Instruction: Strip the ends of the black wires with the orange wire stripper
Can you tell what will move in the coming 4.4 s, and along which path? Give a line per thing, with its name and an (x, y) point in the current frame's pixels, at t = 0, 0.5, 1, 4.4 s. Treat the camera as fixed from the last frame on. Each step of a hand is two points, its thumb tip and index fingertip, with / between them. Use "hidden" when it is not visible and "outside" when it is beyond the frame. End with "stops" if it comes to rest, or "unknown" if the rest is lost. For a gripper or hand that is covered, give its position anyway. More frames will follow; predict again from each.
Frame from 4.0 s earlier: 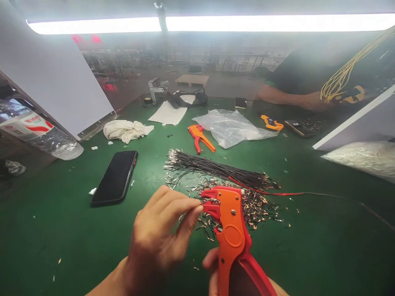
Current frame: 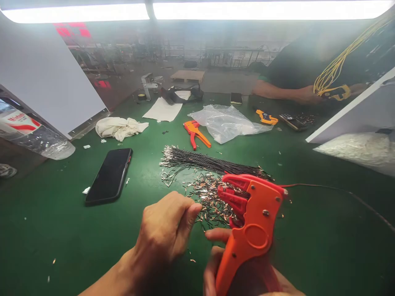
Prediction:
orange and red wire stripper: (256, 237) (232, 237) (224, 241) hidden
left hand: (194, 206)/(194, 219) (205, 225)/(199, 253) (198, 229)/(197, 264) (192, 194)/(170, 224)
right hand: outside/(210, 233) outside/(201, 267) outside/(198, 268) unknown

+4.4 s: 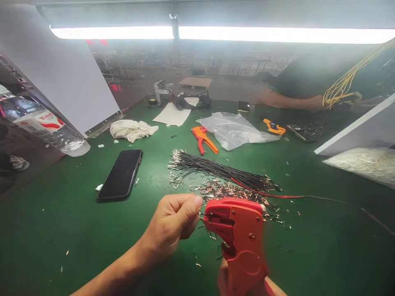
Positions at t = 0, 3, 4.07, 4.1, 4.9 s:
thin black wire: (202, 215) hidden (237, 249) stops
left hand: (206, 196)/(182, 223) (201, 199)/(197, 217) (234, 247)/(234, 264) (235, 248)/(235, 265) (232, 255)/(233, 278)

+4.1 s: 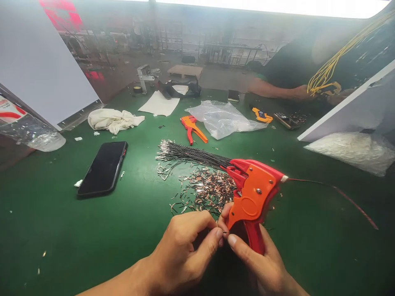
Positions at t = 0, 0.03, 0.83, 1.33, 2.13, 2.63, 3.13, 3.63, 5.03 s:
orange and red wire stripper: (249, 207) (250, 207) (247, 201) (259, 195) (252, 195) (257, 192) (237, 213) (226, 226) hidden
thin black wire: (223, 234) (224, 234) (225, 234) (225, 240) (206, 214) hidden hidden hidden hidden
left hand: (220, 231)/(220, 247) (221, 232)/(220, 248) (218, 239)/(218, 260) (215, 240)/(217, 267) (200, 211)/(205, 218) (209, 225)/(220, 230) (187, 200)/(191, 221) (192, 210)/(190, 239) (194, 212)/(196, 245)
right hand: (233, 231)/(225, 216) (233, 231)/(225, 217) (231, 226)/(226, 214) (236, 213)/(235, 208) (250, 242)/(225, 206) (255, 236)/(236, 204) (244, 271)/(213, 230) (234, 294)/(200, 261) unknown

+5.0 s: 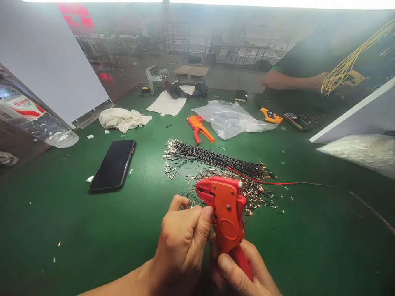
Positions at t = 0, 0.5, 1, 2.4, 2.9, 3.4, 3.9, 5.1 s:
orange and red wire stripper: hidden hidden (244, 213) hidden hidden hidden (252, 202) (256, 198)
left hand: (202, 211)/(205, 244) (203, 209)/(203, 242) (198, 202)/(196, 233) unknown

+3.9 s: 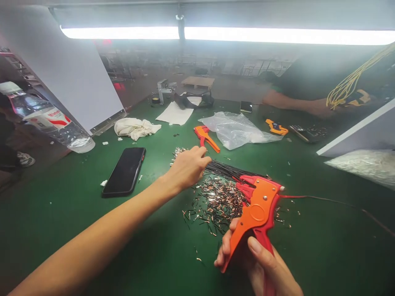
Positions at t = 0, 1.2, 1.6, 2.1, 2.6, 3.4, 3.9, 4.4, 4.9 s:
orange and red wire stripper: (257, 214) (261, 209) (268, 211) (268, 211) (304, 213) (254, 218) (246, 212) (259, 217) (259, 215)
thin black wire: hidden hidden (242, 125) (206, 125) (220, 170) (234, 243) (226, 235) (226, 229) (203, 190)
left hand: (204, 164)/(205, 165) (213, 160)/(216, 162) (214, 137)/(216, 141) (211, 111)/(211, 113) (218, 180)/(217, 191) (235, 207)/(219, 226) (227, 210)/(212, 223) (228, 208)/(215, 222) (215, 194)/(206, 208)
right hand: (252, 235)/(233, 228) (257, 227)/(238, 225) (262, 234)/(240, 225) (263, 234)/(241, 225) (305, 250)/(259, 217) (259, 250)/(220, 233) (252, 243)/(220, 231) (265, 254)/(228, 234) (263, 249)/(224, 229)

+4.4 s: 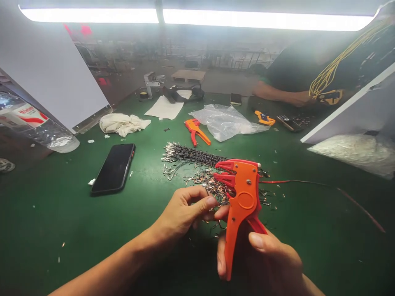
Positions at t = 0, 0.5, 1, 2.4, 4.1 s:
orange and red wire stripper: (245, 201) (245, 200) (238, 218) (231, 226) hidden
thin black wire: (215, 215) (193, 181) (170, 166) (166, 237) (161, 201)
left hand: (217, 195)/(206, 210) (204, 183)/(197, 198) (189, 171)/(191, 176) (198, 214)/(207, 223) (196, 199)/(203, 209)
right hand: (250, 233)/(217, 220) (248, 230)/(214, 215) (236, 272)/(211, 226) (233, 285)/(204, 240) unknown

